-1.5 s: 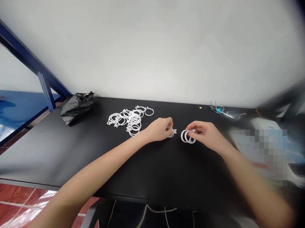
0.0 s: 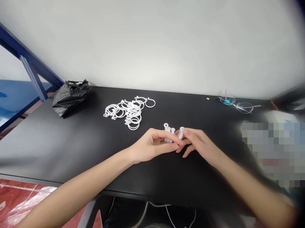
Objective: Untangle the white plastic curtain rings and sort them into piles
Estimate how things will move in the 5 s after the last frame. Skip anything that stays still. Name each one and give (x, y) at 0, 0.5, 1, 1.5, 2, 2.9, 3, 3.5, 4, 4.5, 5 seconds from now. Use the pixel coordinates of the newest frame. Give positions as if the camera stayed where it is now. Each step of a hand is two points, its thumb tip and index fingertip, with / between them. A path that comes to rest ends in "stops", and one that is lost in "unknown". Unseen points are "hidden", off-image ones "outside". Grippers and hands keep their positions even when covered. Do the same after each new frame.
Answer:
white curtain ring: (167, 133) (170, 141) (165, 140) (165, 141) (176, 147) (170, 152) (169, 152) (169, 157) (168, 159) (165, 151) (185, 124)
white curtain ring: (171, 134) (174, 140) (170, 141) (170, 141) (177, 146) (173, 149) (172, 150) (172, 154) (171, 156) (170, 147) (188, 124)
white curtain ring: (180, 134) (179, 138) (174, 142) (173, 143) (178, 150) (175, 146) (173, 145) (174, 149) (173, 150) (173, 146) (192, 124)
white curtain ring: (182, 134) (186, 144) (183, 148) (180, 153) (180, 153) (178, 148) (177, 145) (178, 146) (177, 148) (183, 160) (197, 125)
left hand: (179, 147)/(184, 146) (184, 163)/(192, 167) (186, 164)/(193, 165) (181, 164)/(172, 172) (178, 165)/(157, 153) (171, 148)/(172, 144) (169, 147)/(173, 140) (171, 149)/(168, 152) (172, 150)/(168, 153) (176, 142)/(176, 153) (167, 134)/(167, 115)
right hand: (182, 128)/(174, 140) (172, 142)/(166, 134) (178, 138)/(163, 135) (181, 156)/(166, 134) (180, 158)/(178, 152) (166, 150)/(169, 163) (171, 144)/(164, 160) (169, 151)/(168, 169) (168, 156)/(164, 172) (174, 166)/(169, 181) (186, 126)/(179, 133)

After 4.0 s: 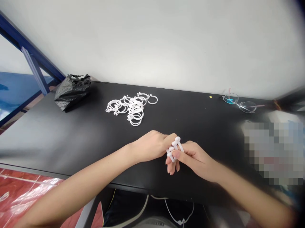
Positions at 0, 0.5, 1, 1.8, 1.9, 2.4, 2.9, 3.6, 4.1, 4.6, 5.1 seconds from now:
pile of white curtain rings: (132, 106) (132, 106) (132, 106) (132, 106) (133, 108) (139, 116) (160, 133) (160, 133) (166, 130) stops
white curtain ring: (171, 155) (168, 146) (189, 121) hidden hidden hidden hidden hidden hidden hidden hidden
white curtain ring: (173, 152) (173, 143) (192, 121) hidden hidden hidden hidden hidden hidden hidden hidden
white curtain ring: (176, 146) (176, 142) (196, 121) hidden hidden hidden hidden hidden hidden hidden hidden
white curtain ring: (180, 144) (186, 155) (200, 121) hidden hidden hidden hidden hidden hidden hidden hidden
left hand: (175, 146)/(170, 149) (179, 138)/(178, 149) (170, 130)/(171, 111) (123, 98)/(121, 93) (128, 99)/(125, 92) (145, 108)/(144, 98) (173, 122)/(173, 106) (147, 154)/(151, 110) (166, 137)/(169, 118) (173, 119)/(171, 105) (165, 111)/(165, 111)
right hand: (171, 151)/(167, 167) (177, 161)/(172, 176) (190, 123)/(182, 130) (135, 109)/(135, 103) (138, 99)/(140, 95) (140, 109)/(142, 100) (175, 122)/(173, 114) (169, 139)/(170, 120) (172, 134)/(169, 129) (178, 127)/(177, 126) (179, 126)/(177, 126)

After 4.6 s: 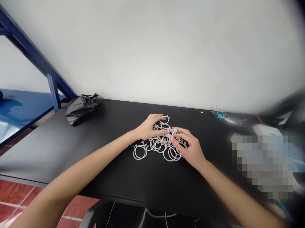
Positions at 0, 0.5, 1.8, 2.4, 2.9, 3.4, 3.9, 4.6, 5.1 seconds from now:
white curtain ring: hidden (165, 160) (165, 160) (165, 160) (171, 157) (165, 145) (162, 146) (151, 144) (151, 145)
white curtain ring: hidden hidden hidden hidden (182, 164) (182, 164) (182, 164) (186, 166) (181, 171)
left hand: (168, 132)/(167, 120) (161, 126)/(161, 125) (155, 143)/(160, 138) (162, 148)/(162, 148) (171, 165)/(167, 166) (163, 141)/(158, 149) (161, 136)/(168, 138) (160, 148)/(155, 147) (160, 144)/(155, 148)
right hand: (172, 139)/(171, 138) (173, 139)/(172, 138) (170, 150)/(172, 150) (168, 150)/(167, 149) (183, 143)/(179, 141) (174, 149)/(172, 142) (173, 151)/(172, 150) (189, 169)/(190, 167) (181, 163)/(183, 167)

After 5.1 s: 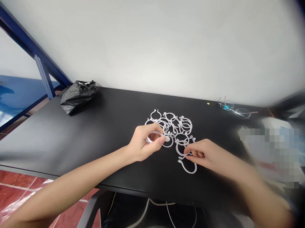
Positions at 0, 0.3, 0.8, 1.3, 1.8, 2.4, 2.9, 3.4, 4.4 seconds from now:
white curtain ring: (156, 137) (156, 137) (157, 139) (156, 137) (155, 138) (163, 145) (163, 147) (152, 130) (129, 113)
white curtain ring: (189, 165) (186, 155) hidden hidden hidden hidden hidden hidden hidden
left hand: (168, 136)/(161, 140) (167, 137)/(160, 141) (168, 138)/(162, 142) (167, 136)/(161, 140) (166, 135)/(161, 140) (172, 147)/(168, 146) (172, 146)/(169, 149) (162, 127)/(160, 129) (146, 144)/(142, 146)
right hand: (187, 156)/(188, 159) (183, 148)/(186, 153) (182, 130)/(180, 126) (171, 167)/(171, 165) (184, 134)/(182, 123) (175, 151)/(172, 146) (175, 154)/(174, 149) (177, 155)/(177, 135) (180, 143)/(178, 139)

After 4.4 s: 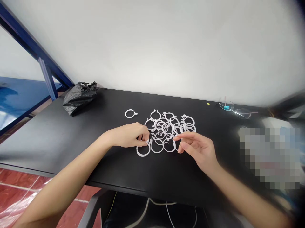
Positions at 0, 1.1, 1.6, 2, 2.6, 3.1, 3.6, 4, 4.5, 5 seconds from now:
white curtain ring: (143, 148) (167, 152) (165, 144) (159, 146) (165, 154) (169, 144) (166, 139) (163, 141) (163, 140) (133, 109)
left hand: (147, 144)/(142, 145) (173, 148)/(170, 148) (173, 148)/(169, 145) (169, 149)/(169, 132) (159, 147)/(169, 141) (180, 157)/(175, 138) (176, 152)/(176, 138) (177, 153)/(169, 145) (176, 151)/(169, 144) (140, 109)/(137, 110)
right hand: (180, 143)/(178, 139) (174, 147)/(170, 144) (174, 145)/(173, 144) (174, 148)/(168, 137) (166, 155)/(162, 150) (177, 145)/(178, 145) (178, 145)/(175, 141) (176, 148)/(172, 145) (176, 147)/(172, 145) (181, 142)/(179, 136)

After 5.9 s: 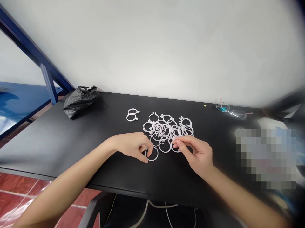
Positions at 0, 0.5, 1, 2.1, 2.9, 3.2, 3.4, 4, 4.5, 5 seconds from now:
white curtain ring: (152, 153) (165, 138) (164, 137) (130, 107) (130, 111) (127, 111) stops
white curtain ring: (165, 146) (165, 146) (165, 146) (165, 146) (164, 146) (167, 144) (166, 143) (163, 143) (161, 143) (144, 119)
left hand: (147, 163)/(146, 160) (163, 134)/(158, 139) (171, 149)/(169, 130) (139, 109)/(134, 105) (139, 110)/(139, 106) (168, 153)/(165, 143) (170, 150)/(158, 152) (173, 156)/(168, 139) (173, 151)/(166, 140) (150, 117)/(147, 120)
right hand: (178, 143)/(174, 142) (173, 149)/(172, 139) (176, 147)/(172, 143) (179, 142)/(179, 133) (167, 154)/(161, 148) (171, 153)/(168, 155) (173, 154)/(173, 146) (173, 149)/(172, 146) (175, 151)/(170, 147) (178, 148)/(178, 132)

